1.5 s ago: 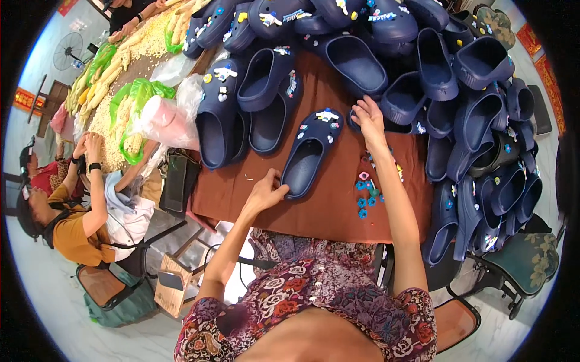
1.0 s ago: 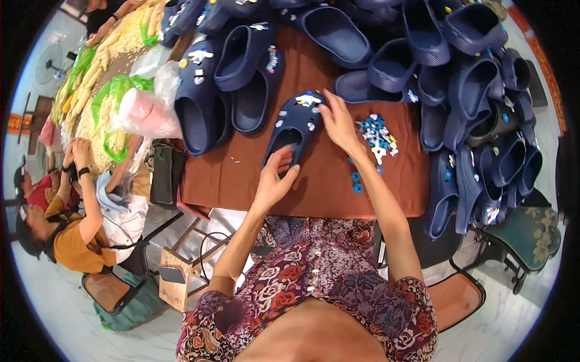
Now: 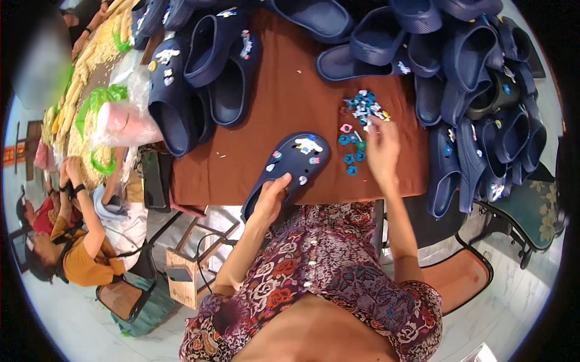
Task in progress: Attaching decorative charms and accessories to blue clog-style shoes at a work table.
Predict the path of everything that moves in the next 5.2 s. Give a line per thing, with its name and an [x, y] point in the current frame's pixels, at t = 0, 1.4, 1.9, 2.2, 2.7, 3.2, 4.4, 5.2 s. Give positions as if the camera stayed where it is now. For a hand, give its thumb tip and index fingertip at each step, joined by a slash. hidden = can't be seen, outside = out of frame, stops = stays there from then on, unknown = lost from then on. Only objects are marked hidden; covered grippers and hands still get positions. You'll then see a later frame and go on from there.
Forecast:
blue flower charm: [352, 170] [352, 170] [352, 170] [352, 170] [351, 171] [323, 172] [309, 172] [307, 171]
left hand: [285, 175]/[293, 175] [289, 180]/[296, 161] [289, 175]/[298, 159] [284, 169]/[297, 159] [298, 181]/[302, 178] [298, 181]/[302, 178] [302, 186]/[303, 183] [279, 169]/[289, 163]
right hand: [371, 129]/[370, 120] [321, 150]/[318, 135] [323, 149]/[319, 134] [358, 142]/[355, 135] [352, 180]/[356, 168] [329, 173]/[326, 167] [313, 173]/[318, 172] [356, 148]/[358, 142]

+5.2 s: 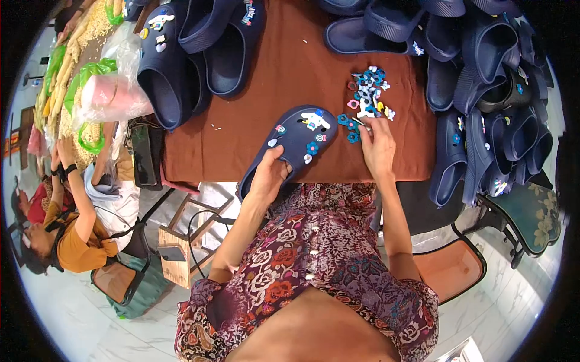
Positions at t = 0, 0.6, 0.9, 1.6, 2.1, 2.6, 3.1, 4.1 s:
navy clog with white puppy and heart charms: [290, 147] [290, 154] [290, 152] [285, 157] [279, 153] [279, 152] [280, 156] [276, 160]
blue flower charm: [312, 148] [319, 161] [317, 159] [323, 166] [318, 168] [318, 168] hidden hidden
green and white charm: hidden hidden [356, 127] [323, 136] [324, 144] [324, 144] [331, 153] [328, 156]
left hand: [280, 144]/[291, 137] [288, 162]/[291, 149] [290, 160]/[293, 145] [303, 168]/[304, 151] [301, 164]/[304, 145] [301, 163]/[306, 141] [308, 178]/[311, 150] [308, 180]/[312, 155]
right hand: [363, 126]/[365, 120] [362, 125]/[364, 121] [359, 131]/[358, 128] [332, 134]/[331, 128] [332, 141]/[331, 137] [330, 143]/[329, 136] [339, 150]/[342, 145] [334, 151]/[340, 148]

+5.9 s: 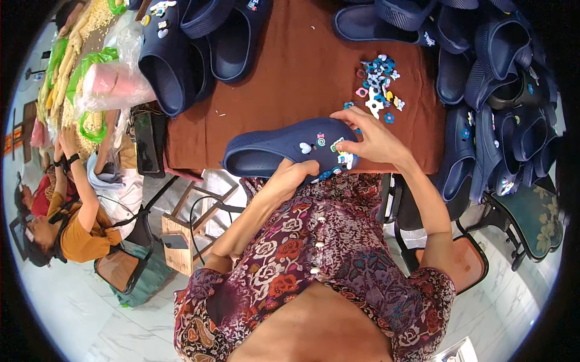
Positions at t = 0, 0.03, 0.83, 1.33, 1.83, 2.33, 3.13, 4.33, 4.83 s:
navy clog with white puppy and heart charms: [290, 149] [290, 149] [294, 150] [294, 139] [294, 137] [284, 36] [293, 14] stops
blue flower charm: [325, 175] [325, 175] [325, 172] [324, 148] [328, 140] [298, 20] hidden hidden hidden
green and white charm: [337, 145] [337, 145] [332, 142] [319, 115] [318, 109] hidden hidden hidden hidden
left hand: [315, 167]/[324, 143] [315, 168]/[324, 143] [310, 166]/[317, 150] [301, 137]/[309, 125] [311, 162]/[308, 149] [295, 41]/[289, 27] [298, 61]/[292, 38] outside outside
right hand: [340, 146]/[333, 117] [340, 145]/[333, 117] [337, 135]/[331, 119] [343, 126]/[345, 106] [340, 120]/[341, 104] [354, 111]/[352, 104] [365, 98]/[363, 91] [351, 107]/[348, 102] [364, 123]/[361, 115]

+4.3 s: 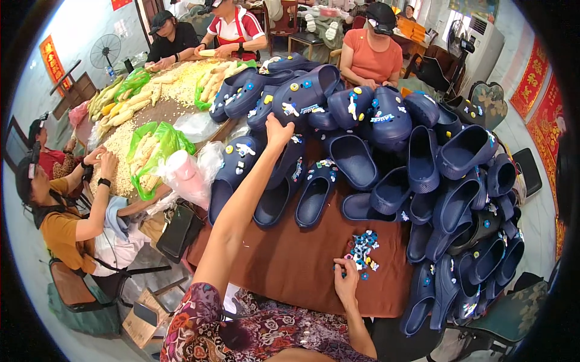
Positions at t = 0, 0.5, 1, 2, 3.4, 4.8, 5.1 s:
navy clog with ALICE charm: [304, 96] [305, 94] [299, 95] [292, 273] stops
left hand: [291, 124]/[271, 114] [294, 115]/[275, 114] [286, 112]/[266, 110] [269, 232]/[272, 231] [282, 270]/[296, 244] [299, 275]/[301, 264] [298, 270]/[303, 262]
right hand: [338, 265]/[337, 261] [345, 277]/[344, 272] [344, 275]/[342, 270] [326, 282]/[328, 273] [316, 287]/[317, 282] [317, 255]/[318, 240] [326, 254]/[326, 244]

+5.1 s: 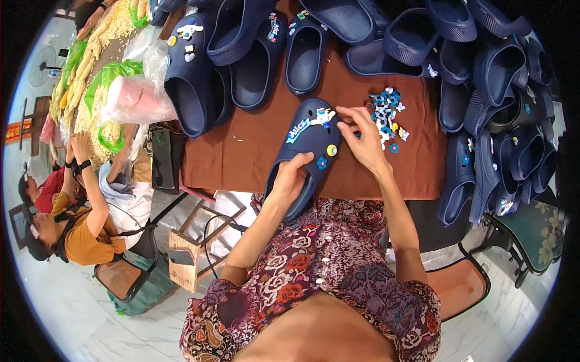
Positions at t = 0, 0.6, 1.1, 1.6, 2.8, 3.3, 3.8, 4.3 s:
navy clog with ALICE charm: [304, 157] [305, 156] [301, 160] [301, 163] [305, 168] [304, 168] [303, 169] [301, 175]
pink ring-shaped charm: [370, 124] [370, 124] [369, 124] hidden [339, 144] [339, 144] [347, 148] [355, 159]
left hand: [308, 154]/[312, 142] [305, 154]/[315, 138] [304, 164]/[314, 146] [308, 174]/[314, 155] [326, 188]/[326, 163] [326, 187]/[328, 161] [327, 195]/[330, 168] [327, 203]/[333, 183]
right hand: [339, 126]/[336, 112] [375, 144]/[371, 137] [372, 136]/[372, 127] [370, 125]/[373, 121] [344, 141]/[342, 134] [343, 146]/[342, 136] [348, 149]/[354, 123] [354, 163]/[352, 125]

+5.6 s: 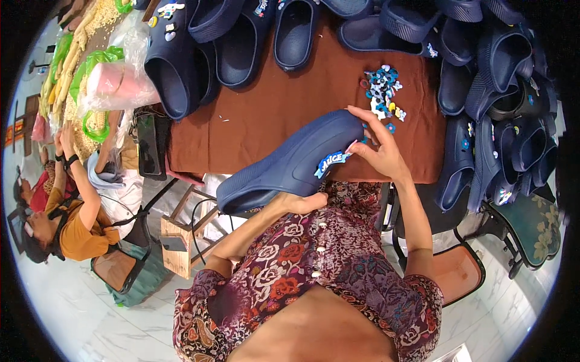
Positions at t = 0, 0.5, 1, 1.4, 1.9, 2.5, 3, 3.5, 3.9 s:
navy clog with ALICE charm: [292, 163] [293, 162] [305, 154] [305, 153] [303, 155] [299, 153] [297, 142] stops
pink ring-shaped charm: [351, 147] [347, 140] [347, 133] [348, 135] [349, 134] [339, 118] [331, 106] stops
left hand: [320, 196]/[326, 165] [322, 191]/[326, 159] [318, 174]/[326, 150] [320, 168]/[326, 145] [322, 152]/[327, 145] [318, 144]/[325, 140] [308, 137]/[318, 130] [315, 146]/[312, 131] [320, 159]/[310, 144]
right hand: [348, 149]/[349, 111] [345, 140]/[344, 108] [348, 136]/[352, 110] [342, 142]/[344, 129] [343, 139]/[345, 130] [343, 138]/[347, 128] [367, 123]/[367, 116] [367, 143]/[370, 135] [365, 147]/[368, 139]

